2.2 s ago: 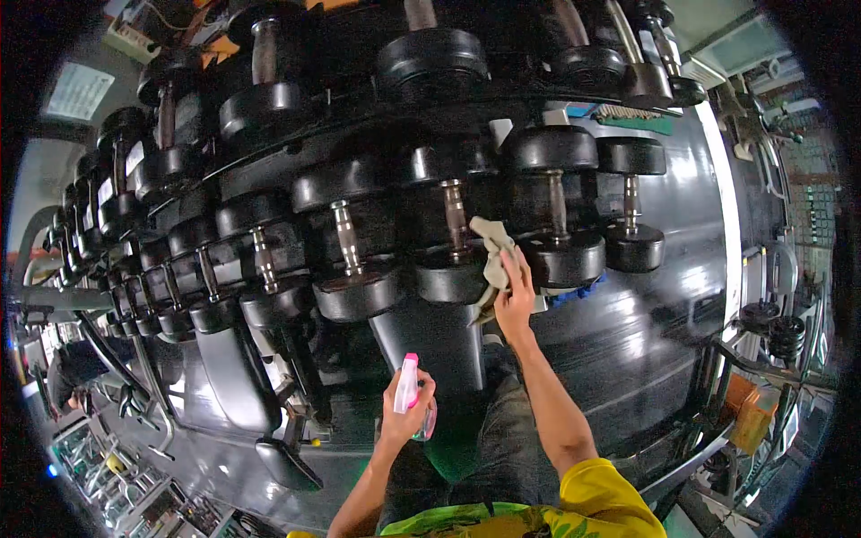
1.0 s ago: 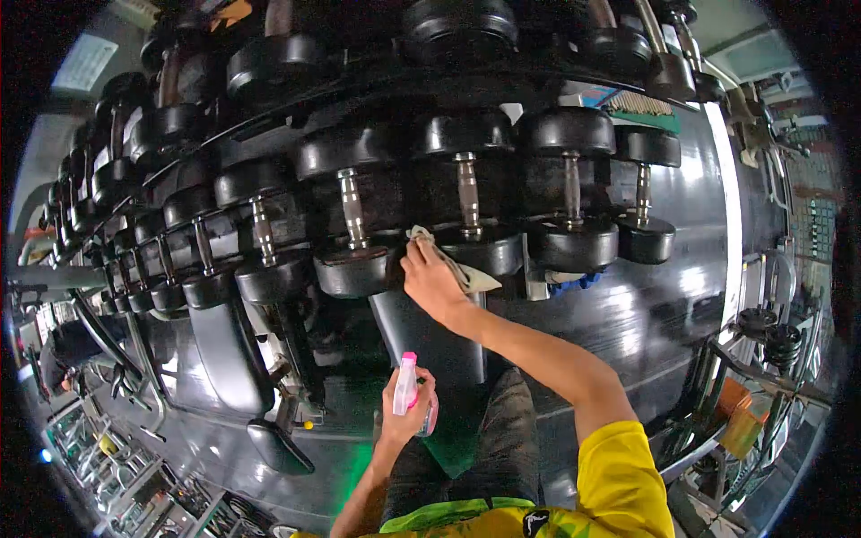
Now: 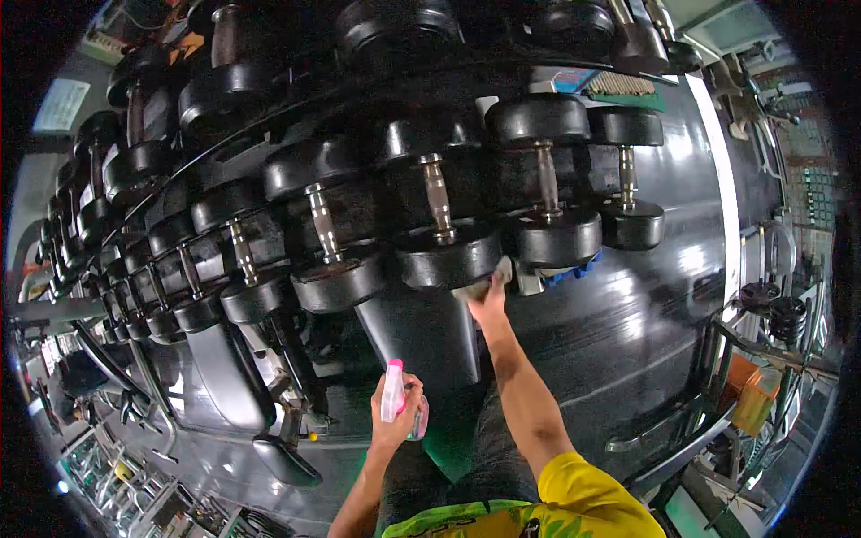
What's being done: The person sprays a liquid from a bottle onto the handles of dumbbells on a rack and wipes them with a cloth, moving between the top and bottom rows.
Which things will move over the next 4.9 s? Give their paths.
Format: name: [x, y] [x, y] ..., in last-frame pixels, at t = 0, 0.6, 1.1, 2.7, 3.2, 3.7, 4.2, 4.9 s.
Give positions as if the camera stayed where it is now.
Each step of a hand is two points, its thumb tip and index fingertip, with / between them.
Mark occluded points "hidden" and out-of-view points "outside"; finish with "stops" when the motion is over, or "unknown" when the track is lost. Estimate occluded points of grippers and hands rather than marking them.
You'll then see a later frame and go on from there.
spray bottle with pink nozzle: [400, 397] [403, 396] [395, 404] [392, 427] [383, 425] [392, 420] [404, 415] [405, 408]
beige cleaning cloth: [486, 282] [472, 318] [473, 298] [440, 272] [390, 259] [470, 251] [392, 261] [420, 269]
left hand: [419, 386]/[412, 383] [422, 387]/[413, 379] [415, 394]/[407, 388] [412, 418]/[406, 413] [403, 417]/[396, 412] [412, 412]/[407, 407] [425, 405]/[421, 402] [426, 398]/[422, 396]
right hand: [489, 269]/[481, 265] [492, 303]/[481, 292] [467, 281]/[464, 271] [466, 281]/[454, 262] [414, 277]/[401, 264] [488, 266]/[476, 238] [401, 264]/[390, 249] [415, 249]/[407, 240]

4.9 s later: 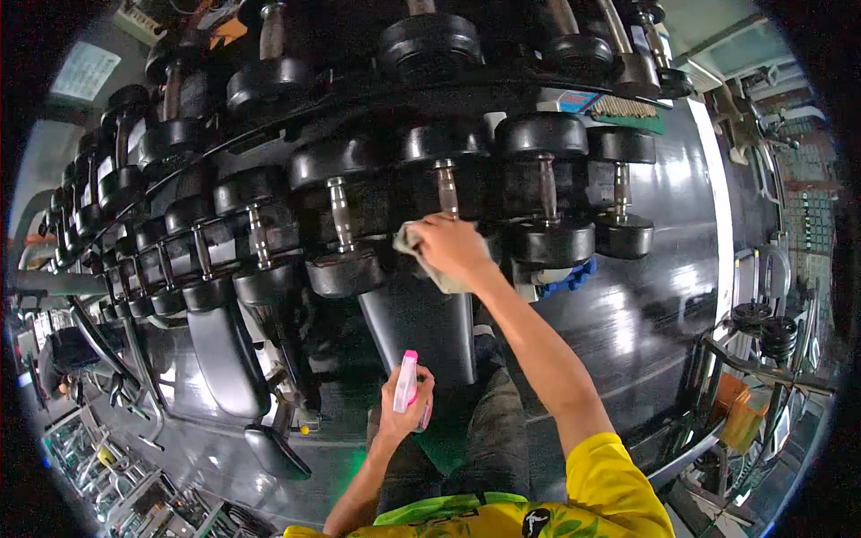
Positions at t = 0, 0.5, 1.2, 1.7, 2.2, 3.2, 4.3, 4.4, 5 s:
spray bottle with pink nozzle: [409, 387] [410, 370] [404, 367] [396, 366] [374, 379] [375, 407] [429, 503] [425, 509] outside
beige cleaning cloth: [430, 261] [427, 255] [473, 224] [396, 231] [466, 230] [522, 361] [567, 441] [560, 457] [522, 530]
left hand: [429, 379]/[426, 376] [435, 366]/[428, 359] [426, 373]/[420, 362] [422, 365]/[416, 358] [400, 383]/[388, 365] [393, 398]/[386, 395] [438, 493]/[436, 494] [435, 501]/[433, 502] outside
right hand: [427, 243]/[420, 233] [430, 242]/[418, 235] [473, 226]/[470, 220] [405, 239]/[406, 236] [494, 247]/[480, 230] [537, 360]/[543, 345] [582, 442]/[584, 426] [574, 459]/[577, 444] [535, 536]/[543, 521]

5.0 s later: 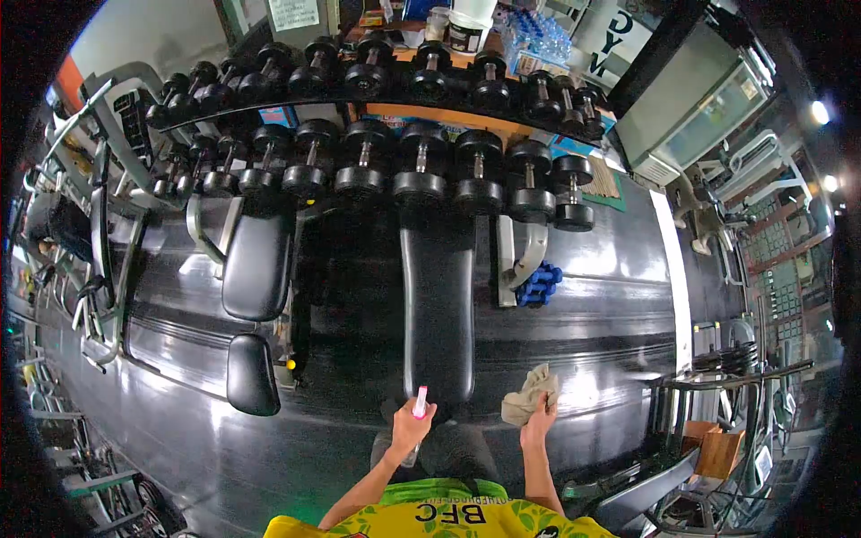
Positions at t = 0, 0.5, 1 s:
spray bottle with pink nozzle: [418, 413] [420, 464] [428, 473]
beige cleaning cloth: [529, 395] [540, 419] [550, 429]
left hand: [434, 406]/[425, 410] [436, 457]/[428, 460] [449, 467]/[439, 462]
right hand: [544, 392]/[548, 384] [554, 418]/[557, 407] [569, 425]/[561, 412]

